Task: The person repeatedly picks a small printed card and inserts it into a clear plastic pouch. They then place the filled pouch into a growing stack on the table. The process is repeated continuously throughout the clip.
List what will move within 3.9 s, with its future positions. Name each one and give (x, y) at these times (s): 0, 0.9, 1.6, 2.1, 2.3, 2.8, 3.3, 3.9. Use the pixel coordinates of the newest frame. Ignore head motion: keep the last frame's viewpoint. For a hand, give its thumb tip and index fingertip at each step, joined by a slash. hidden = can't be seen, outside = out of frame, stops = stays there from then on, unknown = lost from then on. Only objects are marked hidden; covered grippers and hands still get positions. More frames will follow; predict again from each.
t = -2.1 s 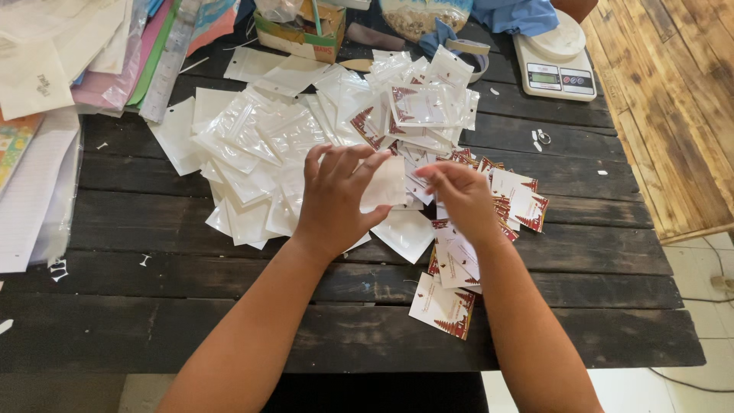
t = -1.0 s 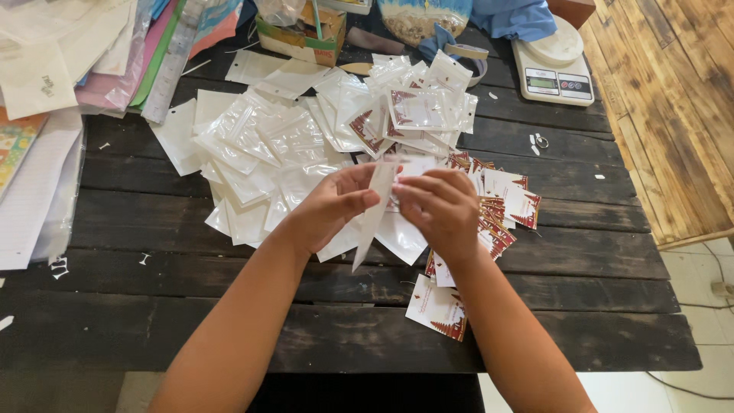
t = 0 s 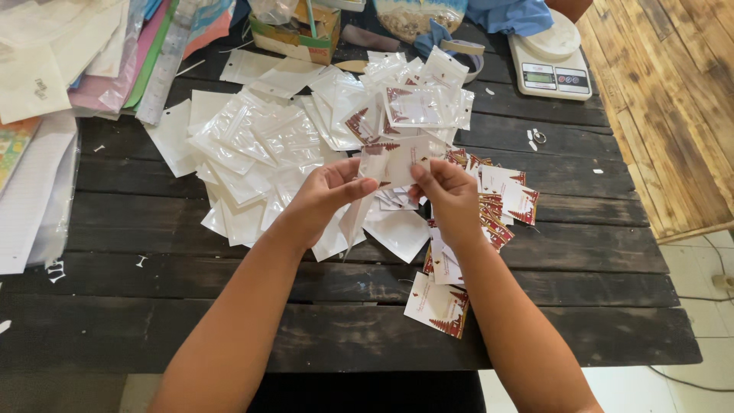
clear plastic pouch with white back: (360, 201) (359, 178) (363, 180) (363, 188) (364, 188) (365, 195) (365, 192) (361, 180)
white card with red tree print: (401, 162) (411, 168) (406, 185) (403, 189) (404, 191) (404, 195) (399, 190) (409, 180)
left hand: (381, 181)/(390, 162) (372, 196)/(361, 146) (367, 204)/(369, 150) (368, 213)/(376, 157) (370, 213)/(378, 158) (369, 220)/(381, 164) (376, 221)/(384, 160) (367, 177)/(346, 150)
right hand: (418, 171)/(413, 169) (430, 169)/(437, 153) (421, 190)/(420, 168) (416, 193)/(414, 170) (417, 195)/(415, 172) (414, 198)/(412, 173) (417, 188)/(411, 167) (423, 178)/(416, 167)

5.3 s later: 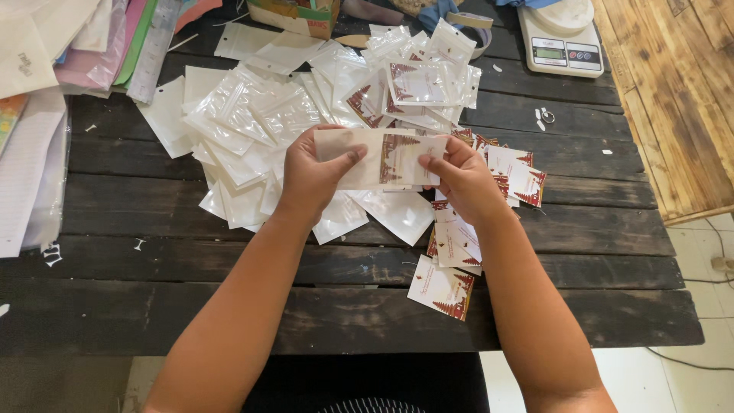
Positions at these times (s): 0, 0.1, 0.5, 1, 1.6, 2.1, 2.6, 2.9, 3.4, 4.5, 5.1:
clear plastic pouch with white back: (367, 158) (367, 160) (373, 162) (373, 162) (374, 163) (371, 160) (373, 163) (371, 162) (378, 165) (391, 162) (396, 165)
white card with red tree print: (413, 159) (413, 161) (416, 164) (413, 164) (411, 165) (402, 161) (396, 164) (394, 163) (388, 168) (391, 162) (394, 163)
left hand: (367, 153)/(346, 134) (368, 154)/(347, 134) (376, 160)/(356, 140) (374, 159)/(356, 139) (374, 162)/(355, 140) (371, 162)/(348, 137) (374, 165)/(354, 140) (373, 164)/(351, 139) (378, 168)/(359, 142) (365, 147)/(366, 148) (373, 152)/(374, 151)
right hand: (421, 159)/(418, 141) (419, 162)/(419, 142) (417, 170)/(419, 145) (409, 168)/(411, 146) (411, 165)/(407, 155) (421, 159)/(409, 153) (408, 170)/(411, 157) (419, 169)/(415, 157) (415, 176)/(417, 165) (417, 172)/(409, 160) (411, 173)/(407, 157)

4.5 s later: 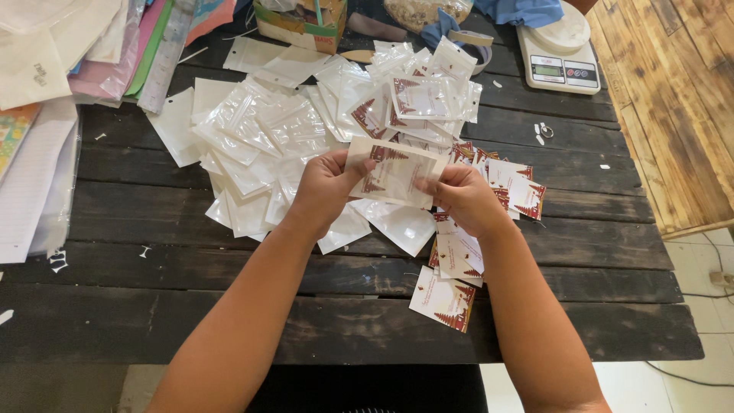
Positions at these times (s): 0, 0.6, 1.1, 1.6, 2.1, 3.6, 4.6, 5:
clear plastic pouch with white back: (395, 173) (400, 176) (403, 178) (404, 180) (393, 161) (393, 200) (404, 67) (404, 67)
white card with red tree print: (395, 173) (397, 175) (396, 177) (394, 179) (384, 162) (392, 209) (399, 66) (399, 66)
left hand: (370, 159)/(370, 160) (378, 164)/(378, 163) (382, 168)/(384, 167) (384, 172)/(385, 169) (367, 155)/(372, 154) (382, 170)/(391, 176) (356, 141)/(374, 141) (348, 130)/(365, 131)
right hand: (420, 184)/(412, 172) (414, 185)/(410, 169) (404, 188)/(406, 173) (400, 190)/(403, 175) (451, 145)/(412, 159) (417, 178)/(410, 186) (470, 126)/(487, 113) (462, 168)/(462, 155)

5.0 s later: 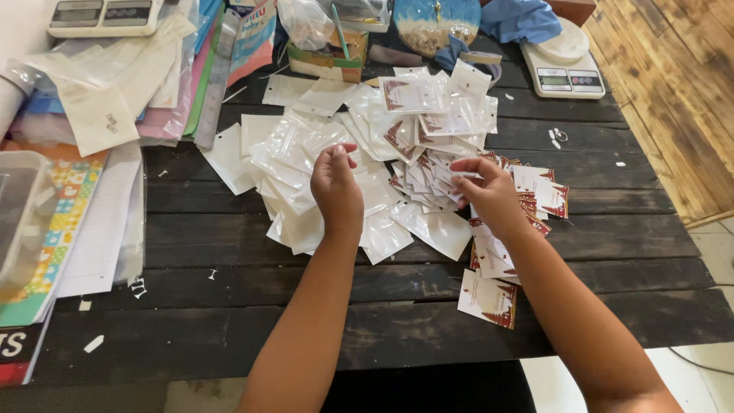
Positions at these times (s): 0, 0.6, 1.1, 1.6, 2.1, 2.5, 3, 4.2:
clear plastic pouch with white back: (437, 229) (411, 248) (398, 209) (416, 188) (383, 181) (364, 193) (376, 183) (388, 200)
left hand: (339, 151)/(356, 151) (376, 199)/(374, 196) (363, 170)/(373, 169) (400, 198)/(397, 193) (415, 206)/(409, 201) (411, 212)/(403, 213) (410, 209)/(404, 198) (393, 227)/(393, 174)
right hand: (455, 183)/(456, 169) (395, 255)/(403, 234) (416, 207)/(412, 201) (410, 207)/(423, 192) (408, 214)/(411, 200) (413, 208)/(418, 201) (420, 199)/(414, 195) (464, 197)/(451, 181)

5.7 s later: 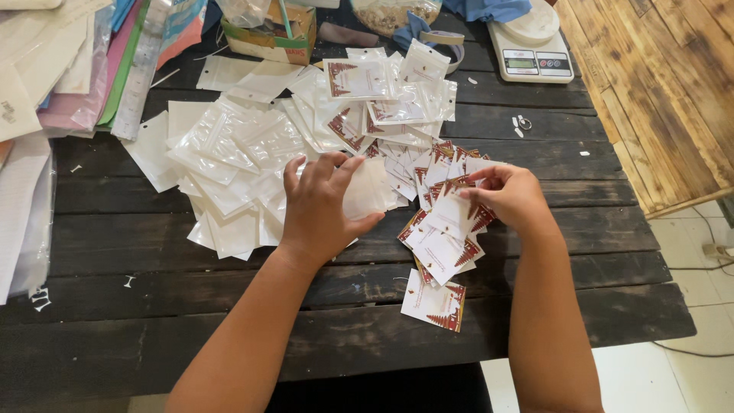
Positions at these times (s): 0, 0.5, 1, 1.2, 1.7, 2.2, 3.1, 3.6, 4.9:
clear plastic pouch with white back: (364, 190) (375, 220) (381, 204) (375, 198) (369, 196) (356, 186) (350, 185) (352, 184) (359, 181)
white card with red tree print: (456, 206) (428, 207) (417, 183) (412, 183) (406, 175) (391, 159) (384, 154) (387, 156) (399, 161)
left hand: (375, 219)/(360, 159) (397, 240)/(398, 192) (410, 213)/(405, 177) (402, 197)/(401, 169) (395, 196)/(392, 163) (376, 179)/(371, 147) (371, 175)/(364, 139) (374, 175)/(370, 140) (373, 179)/(376, 148)
right hand: (464, 199)/(469, 184) (435, 175)/(442, 158) (397, 198)/(404, 185) (392, 197)/(396, 185) (410, 189)/(404, 170) (426, 188)/(404, 165) (398, 192)/(393, 190) (400, 191)/(398, 193) (401, 187)/(386, 197)

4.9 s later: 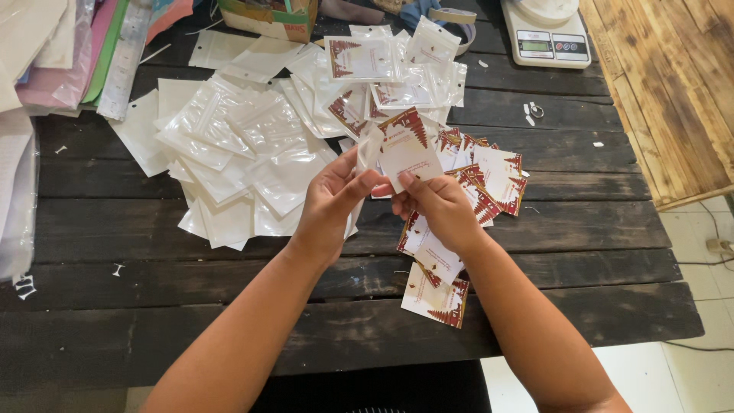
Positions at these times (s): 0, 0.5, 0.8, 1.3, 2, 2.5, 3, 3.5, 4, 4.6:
clear plastic pouch with white back: (362, 170) (356, 163) (353, 166) (341, 162) (366, 169) (396, 195) (351, 171) (356, 179) stops
white card with red tree print: (405, 149) (399, 148) (399, 143) (385, 130) (401, 144) (415, 150) (414, 163) (402, 179) (401, 183) (403, 186)
left hand: (377, 169)/(381, 135) (365, 162)/(371, 132) (362, 162)/(370, 132) (344, 154)/(355, 126) (393, 190)/(375, 135) (424, 228)/(393, 163) (372, 205)/(353, 140) (368, 216)/(361, 145) (368, 217)/(368, 147) (370, 218)/(369, 153)
right hand: (406, 177)/(390, 187) (405, 183)/(393, 195) (406, 180)/(406, 190) (415, 175)/(398, 178) (424, 164)/(417, 149) (391, 197)/(428, 148) (406, 188)/(411, 161) (396, 209)/(396, 149) (399, 214)/(399, 151) (401, 216)/(397, 159)

